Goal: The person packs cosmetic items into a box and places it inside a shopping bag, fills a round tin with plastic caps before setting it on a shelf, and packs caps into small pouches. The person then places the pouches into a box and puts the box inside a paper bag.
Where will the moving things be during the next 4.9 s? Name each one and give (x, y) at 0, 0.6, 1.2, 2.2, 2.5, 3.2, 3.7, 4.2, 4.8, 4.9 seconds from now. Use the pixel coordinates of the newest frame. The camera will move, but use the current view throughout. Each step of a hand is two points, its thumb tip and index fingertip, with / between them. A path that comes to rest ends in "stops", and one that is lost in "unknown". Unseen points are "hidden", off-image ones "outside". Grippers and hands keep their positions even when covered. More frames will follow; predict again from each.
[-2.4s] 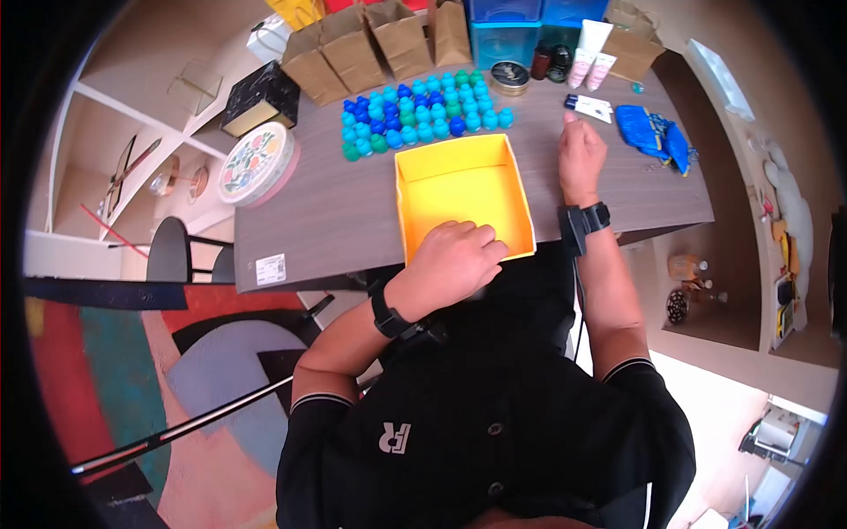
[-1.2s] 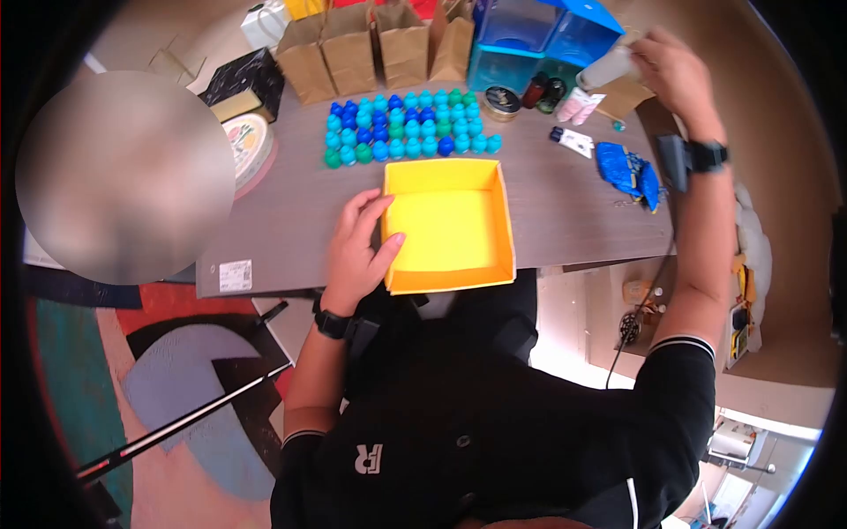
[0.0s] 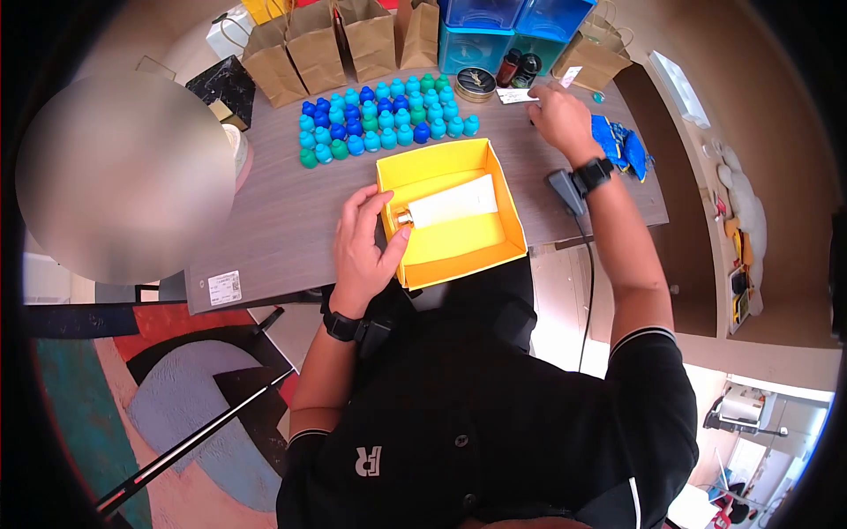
large white tube with gold cap: (451, 202) (458, 203) (451, 176) stops
pink hand cream tube: (519, 94) (501, 92) (498, 190) (457, 221) (457, 221) (457, 221) (464, 222) (455, 208) (447, 208) (447, 209)
pale pink and white hand cream tube: (569, 77) (569, 77) (569, 77) (561, 76) (558, 90) (567, 95) (578, 101) (499, 215) (469, 236) (465, 238)
left hand: (402, 229)/(387, 195) (422, 228)/(429, 190) (421, 201)/(422, 160) (400, 213)/(380, 181) (397, 212)/(380, 181) (400, 215)/(378, 181) (441, 235)/(445, 216) (430, 216)/(430, 207) (424, 206)/(426, 194) (428, 215)/(432, 199)
right hand: (533, 104)/(533, 97) (518, 100)/(518, 99) (503, 191)/(500, 180) (573, 77)/(572, 57) (567, 69)/(567, 53) (557, 96)/(566, 91) (565, 105)/(578, 63) (500, 205)/(498, 190) (491, 228)/(487, 217) (484, 230)/(479, 221)

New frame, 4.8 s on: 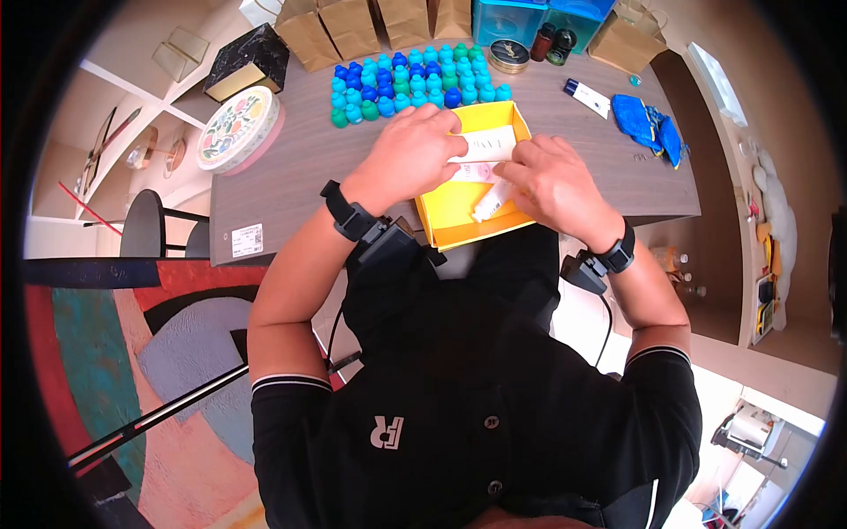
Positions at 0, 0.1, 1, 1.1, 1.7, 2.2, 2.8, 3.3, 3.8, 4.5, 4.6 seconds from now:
pale pink and white hand cream tube: (494, 200) (490, 203) (475, 180) stops
pair of small white tubes with navy caps: (588, 98) (588, 98) (582, 92) (581, 92) (539, 117) (477, 204) stops
left hand: (449, 166)/(451, 154) (453, 175)/(457, 159) (464, 181)/(459, 163) (461, 175)/(453, 155) (417, 181)/(404, 151) (418, 182)/(403, 152) (421, 180)/(405, 148) (396, 172)/(381, 139) outside outside unknown
right hand: (515, 192)/(512, 179) (508, 194)/(504, 185) (591, 101)/(590, 90) (588, 102)/(588, 92) (556, 132)/(561, 120) (500, 211)/(502, 200) (493, 197)/(491, 196) (512, 170)/(509, 154) (576, 171)/(577, 168) (582, 173)/(580, 175) (582, 173)/(580, 175)

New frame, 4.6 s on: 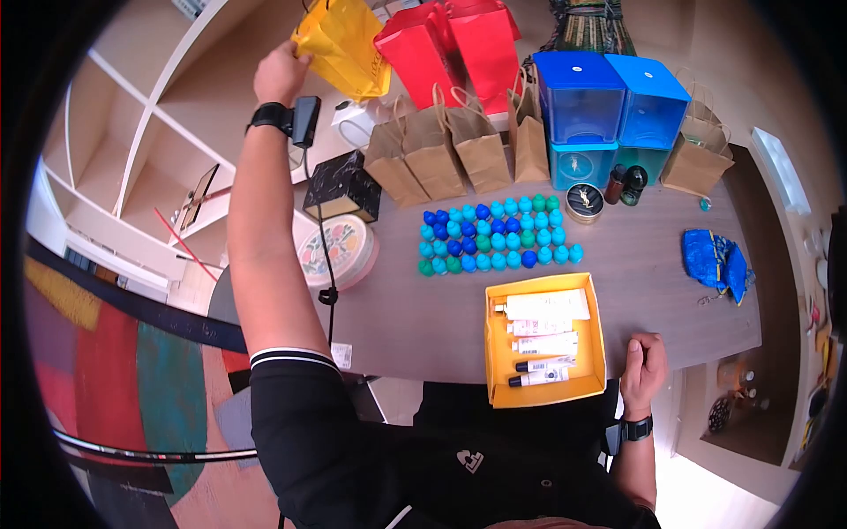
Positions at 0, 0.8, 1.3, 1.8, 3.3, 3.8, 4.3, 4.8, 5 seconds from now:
yellow open box: (544, 340) (544, 340) (544, 340) (540, 346) (527, 354) (530, 350) (553, 367) hidden hidden
yellow L'Occitane shopping bag: (344, 48) (340, 378) (361, 367) (369, 365) (426, 332) (435, 337) (464, 361) stops
left hand: (309, 56)/(297, 50) (281, 407)/(276, 400) (416, 434)/(415, 417) (413, 389)/(406, 383) (358, 337)/(361, 332) (362, 344)/(374, 340) (375, 374)/(398, 349) (412, 377)/(433, 356) (410, 377)/(431, 353)
right hand: (636, 341)/(635, 343) (618, 326)/(619, 320) (595, 326)/(605, 316) (600, 344)/(606, 356) (588, 352)/(596, 361) (591, 353)/(598, 363) (557, 368)/(560, 373) (523, 390)/(520, 362) (517, 385)/(508, 357)

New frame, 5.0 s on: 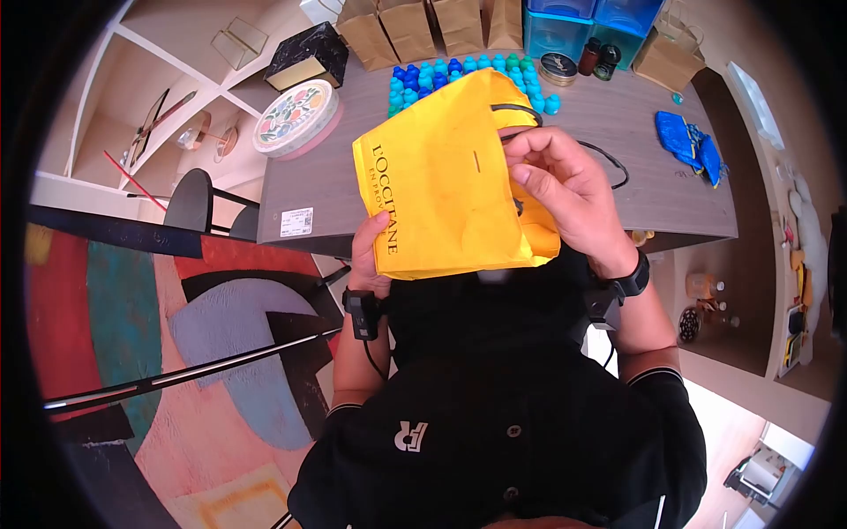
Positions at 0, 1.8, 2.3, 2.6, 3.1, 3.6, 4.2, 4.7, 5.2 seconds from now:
yellow L'Occitane shopping bag: (447, 180) hidden hidden hidden outside outside outside outside outside

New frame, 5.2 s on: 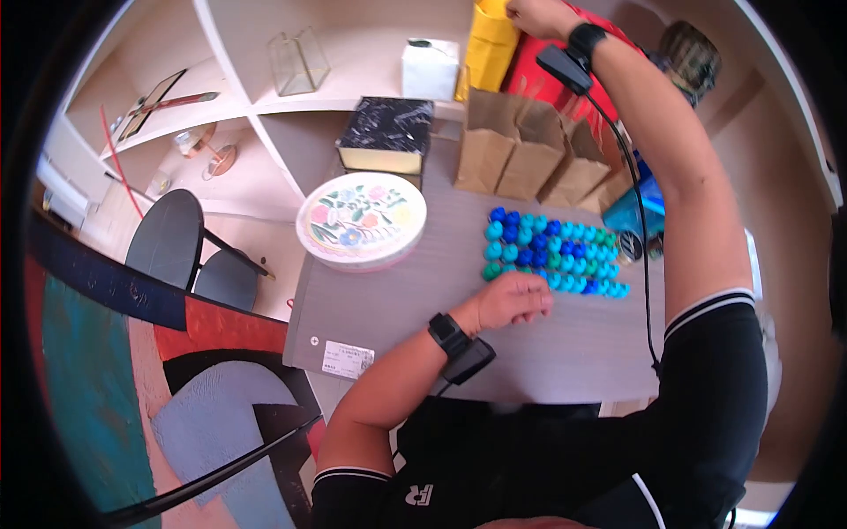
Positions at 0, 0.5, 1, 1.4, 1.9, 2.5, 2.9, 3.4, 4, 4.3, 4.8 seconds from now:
dark green bottle: (662, 245) (662, 245) (662, 245) (662, 245) (662, 244) (675, 270) (650, 176) (579, 137) hidden hidden hidden
left hand: (549, 301)/(542, 316) (550, 311)/(544, 325) (551, 319)/(547, 331) (535, 354)/(529, 357) (577, 353)/(569, 352) (619, 300)/(612, 296) (601, 287)/(593, 286) (606, 296)/(600, 295) (605, 293)/(597, 293) stops
right hand: (516, 22)/(516, 18) (740, 187)/(738, 165) (668, 308)/(668, 299) (662, 271)/(663, 264) (674, 257)/(683, 233) (683, 275)/(691, 257) (668, 197)/(676, 166) (589, 143)/(585, 120) (577, 150)/(571, 143) (576, 150)/(567, 144) (586, 142)/(597, 135)

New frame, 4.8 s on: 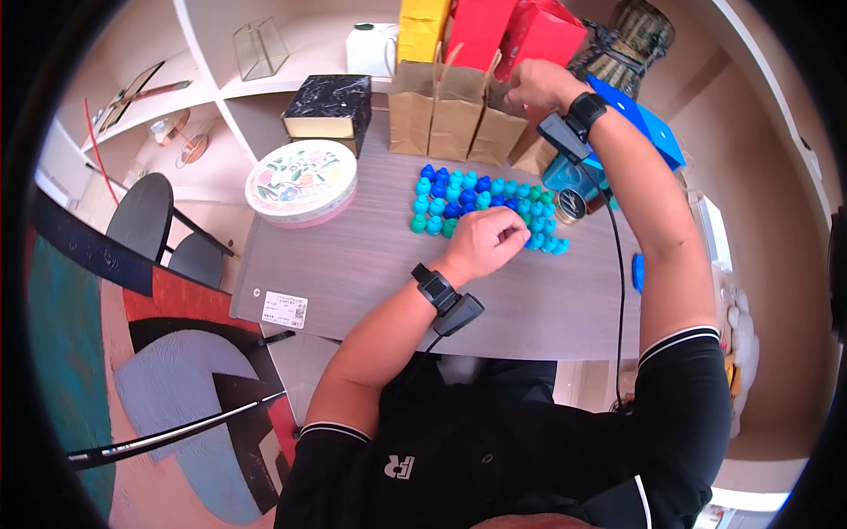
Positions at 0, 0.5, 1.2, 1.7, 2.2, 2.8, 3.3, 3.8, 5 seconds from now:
brown bottle with black cap: (599, 201) (599, 201) (599, 202) (598, 131) (504, 76) hidden hidden hidden hidden
left hand: (526, 233)/(518, 233) (527, 241)/(523, 240) (528, 241)/(522, 241) (531, 243)/(524, 243) (527, 238)/(521, 237) (525, 237)/(518, 237) (526, 238)/(520, 237) (526, 237)/(520, 238) (377, 205)/(378, 210)
right hand: (510, 99)/(524, 94) (623, 165)/(624, 162) (611, 202)/(612, 191) (621, 137)/(628, 123) (509, 76)/(509, 62) (497, 94)/(491, 87) (502, 81)/(502, 67) (644, 149)/(650, 129) (587, 229)/(581, 231)

